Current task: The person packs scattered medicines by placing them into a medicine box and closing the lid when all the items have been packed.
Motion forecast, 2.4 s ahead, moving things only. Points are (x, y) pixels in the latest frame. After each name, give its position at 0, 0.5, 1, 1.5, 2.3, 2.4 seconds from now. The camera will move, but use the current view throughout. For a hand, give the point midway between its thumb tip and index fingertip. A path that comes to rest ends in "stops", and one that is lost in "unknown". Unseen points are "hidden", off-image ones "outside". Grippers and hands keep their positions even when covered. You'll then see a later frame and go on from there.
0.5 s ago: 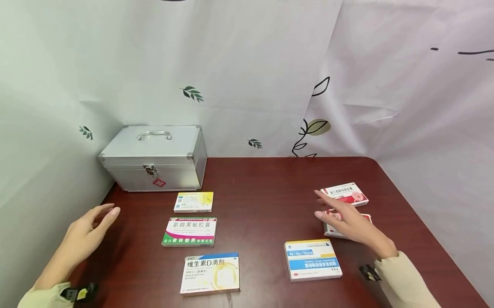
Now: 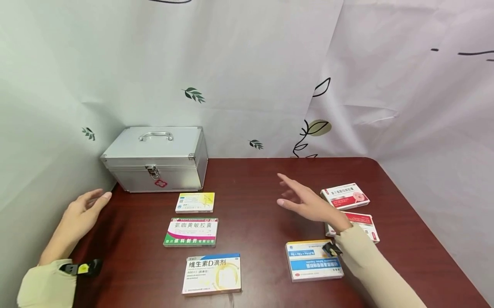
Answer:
silver metal medicine box: (157, 160) (157, 160) (157, 160) (157, 160) (180, 161) (186, 161)
left hand: (95, 194) (89, 175) (97, 157) (106, 160) (132, 162) (140, 163)
right hand: (276, 190) (246, 178) (206, 173) (186, 161) (209, 162) (215, 162)

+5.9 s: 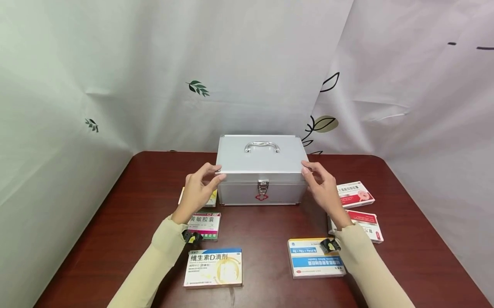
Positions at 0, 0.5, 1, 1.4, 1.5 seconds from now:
left hand: (219, 174) (217, 184) (204, 173) (190, 152) (189, 145)
right hand: (301, 167) (305, 176) (307, 172) (320, 154) (320, 149)

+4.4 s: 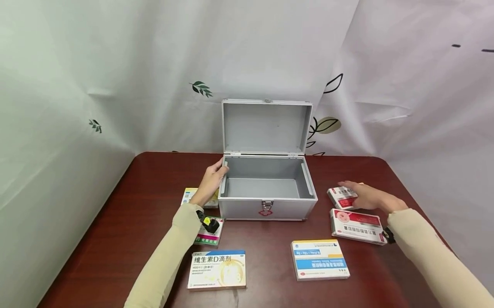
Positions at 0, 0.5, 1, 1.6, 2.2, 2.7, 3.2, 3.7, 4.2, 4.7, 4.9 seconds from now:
red and white medicine carton: (346, 197) (347, 196) (348, 197) (351, 197) (352, 195) (353, 195) (354, 194) (354, 188) (355, 182) (343, 175) (336, 172)
right hand: (345, 195) (346, 197) (344, 200) (345, 200) (342, 194) (345, 190) (349, 192) (349, 184) (350, 179) (338, 172) (330, 170)

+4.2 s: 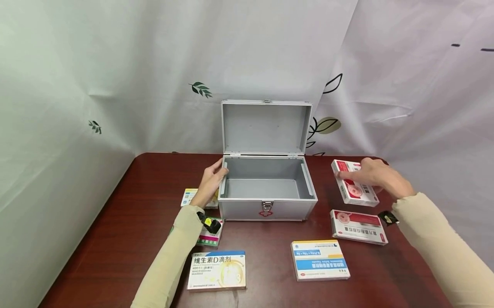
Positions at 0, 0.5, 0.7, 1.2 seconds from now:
red and white medicine carton: (355, 182) (342, 175) (335, 173) (315, 171)
right hand: (350, 179) (338, 172) (329, 171) (307, 168)

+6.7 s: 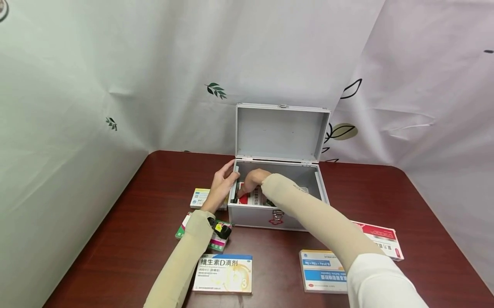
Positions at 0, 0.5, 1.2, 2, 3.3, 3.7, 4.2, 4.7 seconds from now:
right hand: (242, 194) (241, 197) (241, 196) (243, 200) (268, 191) (300, 194) (342, 217) (356, 242)

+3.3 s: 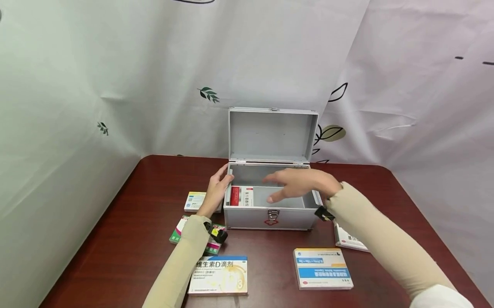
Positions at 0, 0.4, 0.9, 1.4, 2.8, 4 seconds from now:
red and white medicine carton: (350, 239) (350, 239) (350, 239) (358, 234) (364, 235) (369, 231)
right hand: (262, 191) (293, 193) (334, 214) (347, 238) (354, 237) (361, 223)

